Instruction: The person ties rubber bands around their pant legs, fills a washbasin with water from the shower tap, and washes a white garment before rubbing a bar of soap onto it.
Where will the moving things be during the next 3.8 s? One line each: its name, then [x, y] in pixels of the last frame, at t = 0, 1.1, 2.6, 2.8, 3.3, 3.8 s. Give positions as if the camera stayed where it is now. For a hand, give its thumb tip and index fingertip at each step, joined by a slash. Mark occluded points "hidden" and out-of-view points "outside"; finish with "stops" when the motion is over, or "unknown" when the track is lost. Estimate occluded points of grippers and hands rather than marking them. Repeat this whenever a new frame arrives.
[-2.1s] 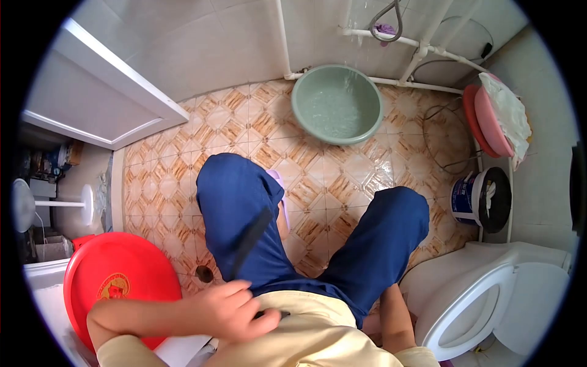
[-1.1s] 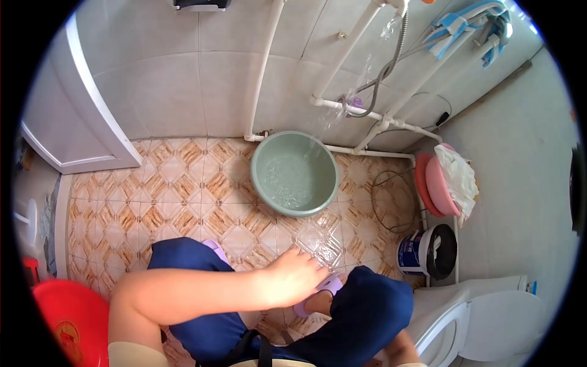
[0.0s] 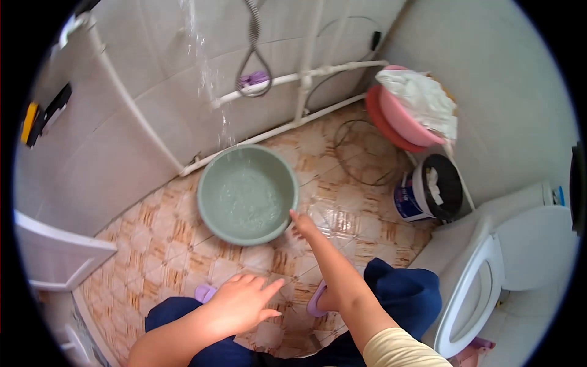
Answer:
green plastic washbasin: [248, 195] [252, 219] stops
white ribbed garment: [420, 101] [509, 67] [272, 268] [321, 266] [277, 255] [249, 299]
left hand: [276, 314]/[281, 282] [287, 274]/[275, 225] [142, 262]/[175, 240] [240, 291]/[248, 257] [195, 286]/[223, 254] [172, 257]/[210, 245]

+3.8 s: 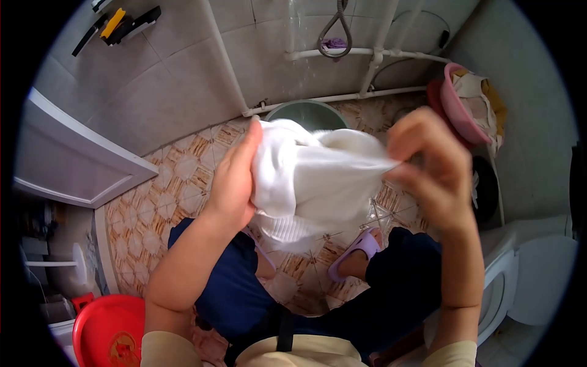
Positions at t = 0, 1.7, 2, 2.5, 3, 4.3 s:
white ribbed garment: [316, 179] [378, 206] [407, 232] [340, 212] [444, 227] [346, 180]
left hand: [260, 122]/[291, 131] [320, 202]/[302, 131] [290, 176]/[300, 173] [258, 113]/[336, 103] [420, 90]/[499, 135] [244, 94]/[246, 107]
right hand: [393, 170]/[400, 160] [558, 158]/[549, 113] [563, 137]/[554, 122] [469, 150]/[458, 137] [317, 209]/[294, 168] [419, 92]/[377, 66]

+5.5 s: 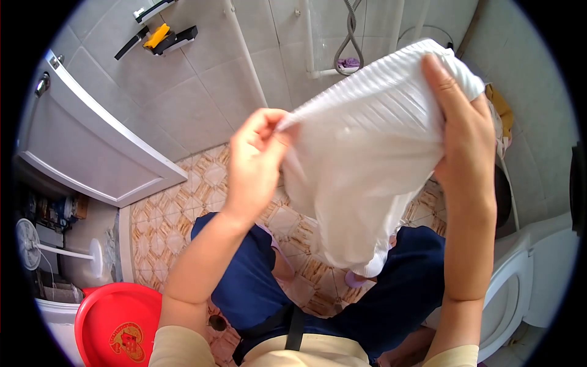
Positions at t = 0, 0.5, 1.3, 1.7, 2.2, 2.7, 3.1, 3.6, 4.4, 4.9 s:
white ribbed garment: [371, 147] [275, 137] [316, 116] [251, 84] [294, 122] [370, 148] [312, 144] [309, 110] [316, 150] [318, 159]
left hand: [296, 131]/[301, 127] [195, 45]/[260, 20] [237, 53]/[290, 28] [137, 66]/[160, 42] [413, 27]/[416, 40] [331, 173]/[331, 171] [323, 31]/[345, 43] [328, 66]/[337, 59] [273, 122]/[278, 123] [277, 135]/[277, 133]
right hand: [430, 63]/[417, 61] [375, 121]/[359, 127] [239, 164]/[230, 157] [484, 61]/[464, 41] [378, 45]/[372, 12] [463, 10]/outside [399, 53]/[382, 42] [346, 73]/[347, 55] unknown

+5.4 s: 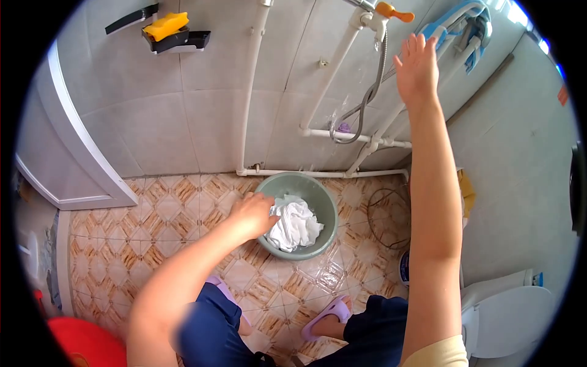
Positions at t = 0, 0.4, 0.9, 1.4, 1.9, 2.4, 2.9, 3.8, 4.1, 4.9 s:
green plastic washbasin: [294, 215] [294, 215] [289, 224] [277, 258] [274, 269] stops
white ribbed garment: [293, 223] [293, 223] [293, 223] [293, 223] [284, 269] [267, 259] [264, 268] [281, 271] [275, 273] [265, 276]
left hand: [276, 219]/[269, 204] [268, 218]/[261, 203] [255, 228]/[251, 209] [290, 237]/[285, 221] [278, 278]/[273, 259] [285, 300]/[273, 283] [284, 301]/[275, 286] [285, 298]/[274, 280] [283, 297]/[275, 285] [254, 262]/[265, 263]
right hand: [430, 40]/[415, 36] [377, 51]/[396, 39] [271, 269]/[276, 258] [268, 300]/[270, 300] [296, 275]/[304, 268] [269, 266]/[273, 251] [261, 261]/[267, 248] [286, 262]/[285, 259] [275, 268]/[281, 269] [276, 266]/[278, 268]

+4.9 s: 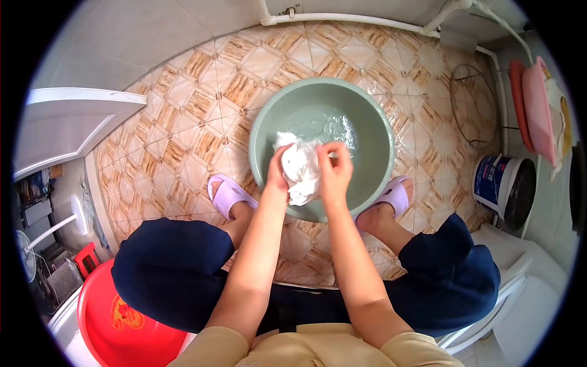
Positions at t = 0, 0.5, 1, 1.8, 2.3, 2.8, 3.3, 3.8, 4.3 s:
white ribbed garment: [300, 167] [321, 164] [323, 156] [315, 165] [310, 160] [309, 157] [313, 147] [317, 164] [314, 158]
left hand: [288, 143]/[305, 142] [301, 128]/[313, 128] [303, 164]/[292, 145] [327, 194]/[314, 168] [325, 197]/[315, 170] [327, 200]/[318, 172] [298, 157]/[285, 148] [302, 147]/[289, 142] [306, 141]/[297, 143]
right hand: [319, 150]/[322, 153] [348, 138]/[340, 149] [340, 146]/[351, 130] [306, 153]/[313, 149] [315, 162]/[318, 146] [312, 154]/[319, 148] [346, 134]/[349, 129] [333, 150]/[336, 148] [320, 140]/[327, 142]

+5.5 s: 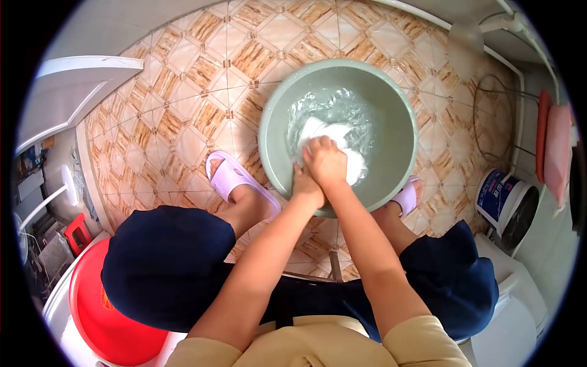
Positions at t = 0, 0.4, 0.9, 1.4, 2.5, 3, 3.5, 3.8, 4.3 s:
white ribbed garment: [330, 145] [326, 140] [337, 143] [339, 144] [323, 154] [325, 160] [338, 141] [321, 130] [322, 138]
left hand: [335, 187]/[329, 161] [341, 193]/[331, 162] [341, 192]/[331, 156] [339, 178]/[333, 155] [315, 116]/[345, 129] [320, 127]/[336, 132] [320, 139]/[310, 129] [333, 182]/[328, 146] [342, 189]/[329, 154]
right hand: [311, 143]/[317, 136] [338, 137]/[333, 122] [346, 122]/[348, 114] [349, 110]/[353, 112] [304, 168]/[329, 141] [335, 147]/[346, 149] [362, 141]/[375, 132] [337, 134]/[343, 123] [315, 143]/[317, 134]

